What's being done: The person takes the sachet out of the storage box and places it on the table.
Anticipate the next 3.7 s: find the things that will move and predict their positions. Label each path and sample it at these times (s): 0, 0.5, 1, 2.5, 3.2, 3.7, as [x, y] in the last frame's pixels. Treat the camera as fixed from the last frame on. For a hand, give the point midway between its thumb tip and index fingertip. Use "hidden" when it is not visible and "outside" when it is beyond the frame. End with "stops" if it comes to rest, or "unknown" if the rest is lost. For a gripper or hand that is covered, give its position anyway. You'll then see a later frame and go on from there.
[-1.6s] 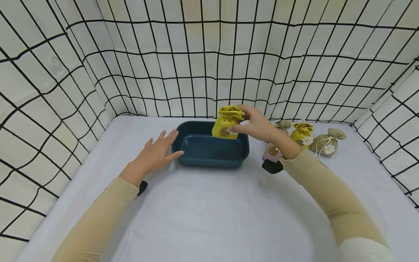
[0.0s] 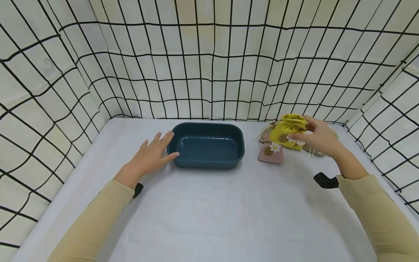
yellow drawstring sachet: [287, 130] [296, 139] [301, 145] [300, 155] stops
right hand: [281, 127] [291, 136] [296, 141] [294, 151] stops

